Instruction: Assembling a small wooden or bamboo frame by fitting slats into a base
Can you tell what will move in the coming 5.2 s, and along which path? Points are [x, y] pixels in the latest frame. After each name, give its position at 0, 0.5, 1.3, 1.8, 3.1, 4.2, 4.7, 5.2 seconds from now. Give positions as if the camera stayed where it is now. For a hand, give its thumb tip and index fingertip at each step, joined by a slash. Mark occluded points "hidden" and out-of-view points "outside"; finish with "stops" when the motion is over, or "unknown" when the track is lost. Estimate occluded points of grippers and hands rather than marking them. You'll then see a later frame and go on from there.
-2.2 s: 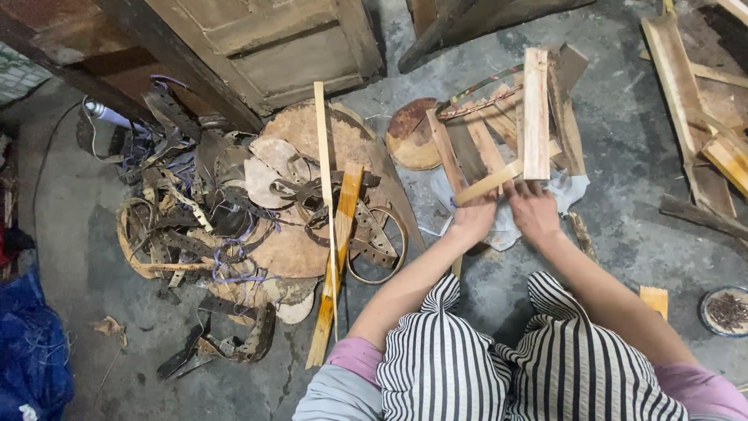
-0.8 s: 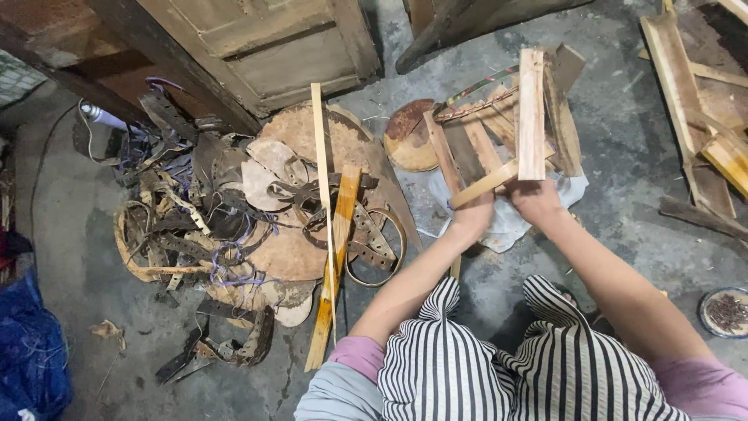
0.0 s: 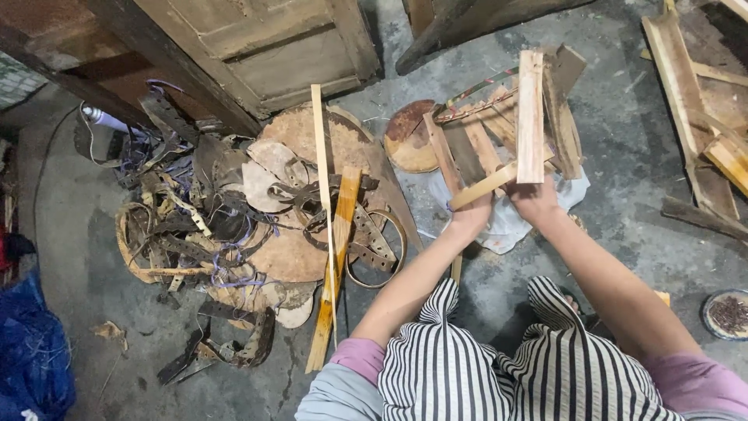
left hand: [487, 185]/[489, 178] [488, 185]/[490, 179] [486, 231]/[491, 211] [437, 210]/[439, 187] [461, 209]/[466, 190] stops
right hand: [526, 170]/[517, 165] [534, 168]/[513, 164] [498, 189]/[505, 184] [506, 193]/[508, 178] [504, 190]/[506, 187] [506, 187]/[499, 175] stops

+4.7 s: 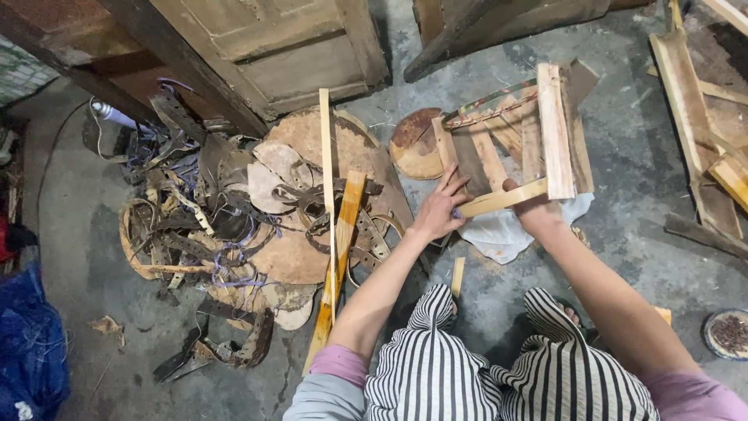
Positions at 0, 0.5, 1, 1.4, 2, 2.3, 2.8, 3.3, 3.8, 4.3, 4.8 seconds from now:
left hand: [466, 221]/[472, 199] [467, 222]/[474, 197] [470, 219]/[473, 198] [470, 219]/[473, 199] [469, 218]/[473, 199] [467, 218]/[472, 200] [468, 221]/[474, 200] [470, 221]/[475, 200] [469, 223]/[475, 201] [476, 226]/[457, 187] [492, 231]/[492, 224]

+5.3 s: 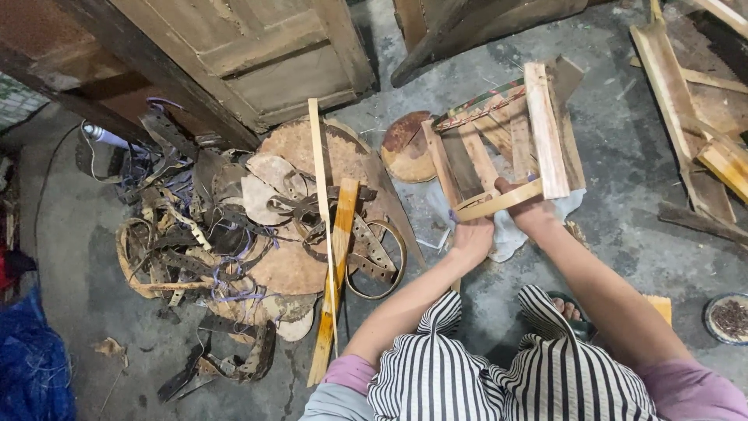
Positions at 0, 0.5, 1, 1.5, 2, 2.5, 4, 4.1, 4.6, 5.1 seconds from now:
left hand: [488, 218]/[488, 218] [485, 226]/[484, 219] [496, 243]/[494, 226] [496, 227]/[495, 208] [494, 220]/[495, 207] [489, 220]/[489, 216] [481, 221]/[489, 206] [483, 220]/[491, 206] [484, 222]/[489, 214] [483, 228]/[485, 221]
right hand: [512, 196]/[499, 190] [498, 187]/[500, 192] [500, 195]/[498, 189] [500, 196]/[498, 188] [502, 194]/[496, 187] [523, 214]/[518, 211] [547, 227]/[546, 218] [516, 210]/[521, 212] [501, 201]/[493, 182] [500, 196]/[491, 183]

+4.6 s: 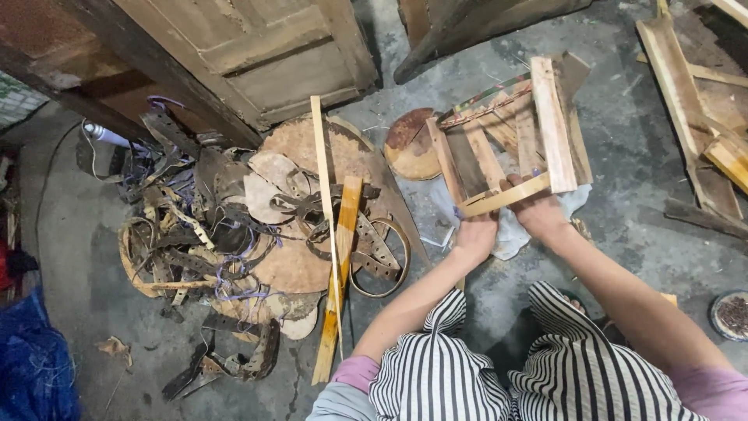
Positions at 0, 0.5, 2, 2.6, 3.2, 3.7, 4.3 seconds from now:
left hand: [489, 222]/[494, 213] [487, 228]/[490, 221] [474, 235]/[480, 192] [469, 247]/[468, 233] [461, 219]/[459, 193] [460, 217]/[459, 194] [465, 243]/[452, 232]

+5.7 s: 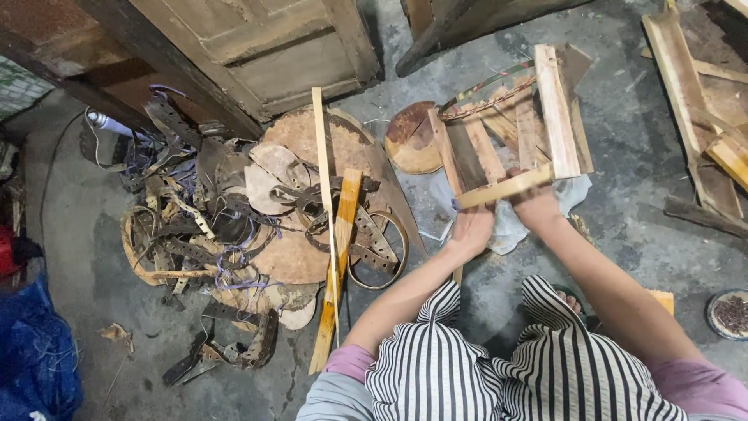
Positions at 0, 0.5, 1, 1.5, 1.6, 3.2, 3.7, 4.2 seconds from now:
left hand: [487, 211]/[491, 187] [481, 214]/[486, 197] [486, 215]/[491, 196] [488, 206]/[492, 191] [488, 204]/[491, 191] [478, 186]/[484, 182] [493, 191]/[492, 176] [503, 187]/[505, 179]
right hand: [508, 195]/[505, 190] [508, 190]/[506, 187] [508, 190]/[507, 186] [512, 189]/[506, 186] [513, 187]/[505, 186] [505, 191]/[504, 184] [518, 208]/[519, 202] outside

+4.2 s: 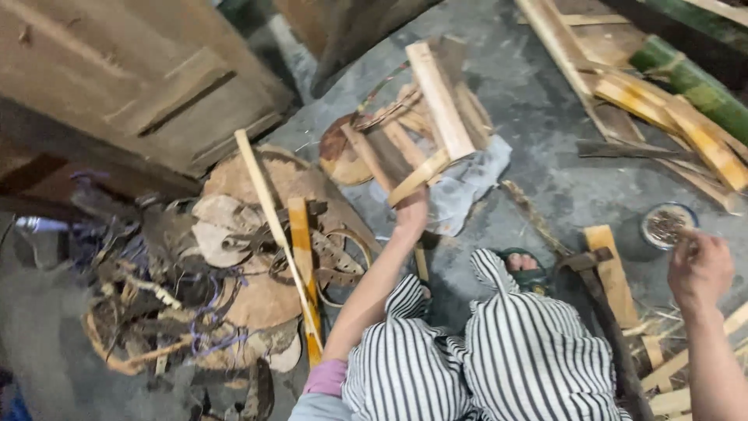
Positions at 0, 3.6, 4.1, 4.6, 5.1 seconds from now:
left hand: [426, 183]/[426, 175] [390, 192]/[396, 183] [390, 186]/[398, 177] [420, 192]/[415, 183] [414, 190]/[413, 183]

